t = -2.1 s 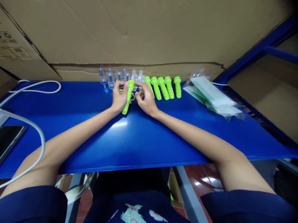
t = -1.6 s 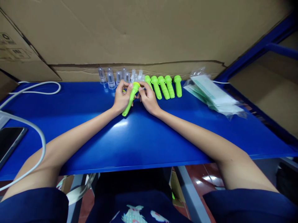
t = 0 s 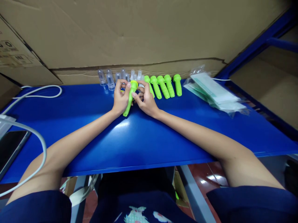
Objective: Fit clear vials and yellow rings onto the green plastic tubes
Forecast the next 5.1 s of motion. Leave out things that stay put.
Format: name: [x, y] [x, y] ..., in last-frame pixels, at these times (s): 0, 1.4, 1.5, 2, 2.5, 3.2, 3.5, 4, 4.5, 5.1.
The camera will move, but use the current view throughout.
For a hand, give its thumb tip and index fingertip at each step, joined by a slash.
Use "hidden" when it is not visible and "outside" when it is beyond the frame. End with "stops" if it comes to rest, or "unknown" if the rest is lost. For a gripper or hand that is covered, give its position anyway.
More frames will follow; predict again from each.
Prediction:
right hand: [132, 94]/[135, 81] [138, 87]/[138, 86] [137, 88]/[138, 86] [138, 92]/[136, 86] [136, 94]/[137, 86] [137, 93]/[140, 87] [137, 92]/[139, 87] [138, 92]/[138, 88] [135, 95]/[137, 87] [134, 96]/[138, 87]

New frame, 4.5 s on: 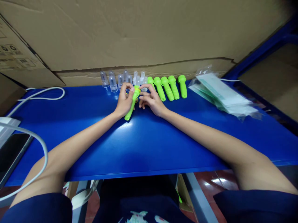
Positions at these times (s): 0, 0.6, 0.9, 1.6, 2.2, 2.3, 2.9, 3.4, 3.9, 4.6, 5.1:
green plastic tube: [133, 103] [133, 103] [132, 104] [134, 100] [137, 99] [137, 99] stops
left hand: [135, 87]/[134, 87] [137, 87]/[136, 86] [141, 90]/[136, 87] unknown
right hand: [138, 98]/[140, 89] [137, 98]/[141, 89] [137, 98]/[141, 90] [136, 97]/[142, 89] [139, 92]/[142, 87] [139, 93]/[142, 87] [139, 93]/[140, 89] [143, 88]/[141, 89] [137, 97]/[142, 87] stops

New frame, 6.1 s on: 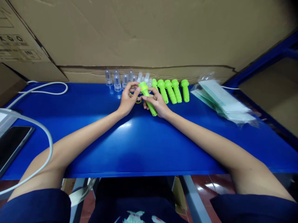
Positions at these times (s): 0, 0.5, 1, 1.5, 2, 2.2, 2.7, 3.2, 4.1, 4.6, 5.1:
green plastic tube: [148, 99] [149, 100] [150, 100] [151, 101] [152, 102] [152, 103] [154, 100] [155, 100] [196, 86] [188, 89] [187, 90]
left hand: [142, 87]/[140, 85] [143, 87]/[140, 82] [148, 92]/[142, 88] [146, 91]/[142, 87] [147, 91]/[143, 89] [147, 92]/[144, 90] [147, 92]/[143, 81] [146, 91]/[143, 83] [139, 86]/[141, 84] [139, 86]/[141, 85] [140, 88]/[141, 86]
right hand: [142, 97]/[146, 91] [143, 95]/[145, 89] [146, 94]/[147, 86] [146, 94]/[145, 87] [145, 95]/[145, 90] [146, 95]/[145, 90] [144, 95]/[150, 82] [147, 93]/[147, 87] [188, 85]/[198, 77] [182, 87]/[186, 79] [187, 83]/[188, 81]

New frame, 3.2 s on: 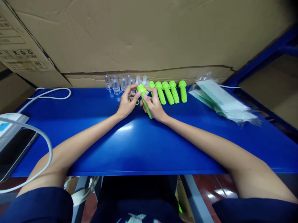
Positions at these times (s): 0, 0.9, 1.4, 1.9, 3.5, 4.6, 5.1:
green plastic tube: [145, 101] [192, 86] [185, 90] [184, 91] [189, 91] stops
green plastic tube: [183, 91] [183, 91] [183, 91] [183, 91] [177, 80] [147, 99] [141, 103]
yellow ring: hidden hidden hidden hidden [135, 98] [134, 92] [136, 89]
left hand: [142, 93]/[140, 86] [135, 89]/[138, 87] [136, 89]/[138, 88] [137, 91]/[138, 89] [135, 99]/[136, 96] [134, 89]/[137, 88] [141, 95]/[139, 87]
right hand: [143, 95]/[143, 89] [186, 86]/[195, 77] [180, 88]/[183, 80] [184, 84]/[186, 82] [173, 78]/[178, 85] [145, 103]/[148, 99] [136, 104]/[139, 91]

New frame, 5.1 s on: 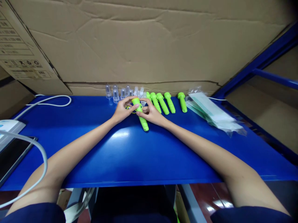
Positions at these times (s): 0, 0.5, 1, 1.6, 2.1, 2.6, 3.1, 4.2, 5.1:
left hand: [139, 105]/[137, 98] [140, 107]/[141, 100] [140, 107]/[141, 99] [143, 108]/[141, 101] [142, 108]/[141, 100] [141, 107]/[140, 101] [141, 108]/[141, 101] [141, 110]/[141, 103] [140, 109]/[140, 104]

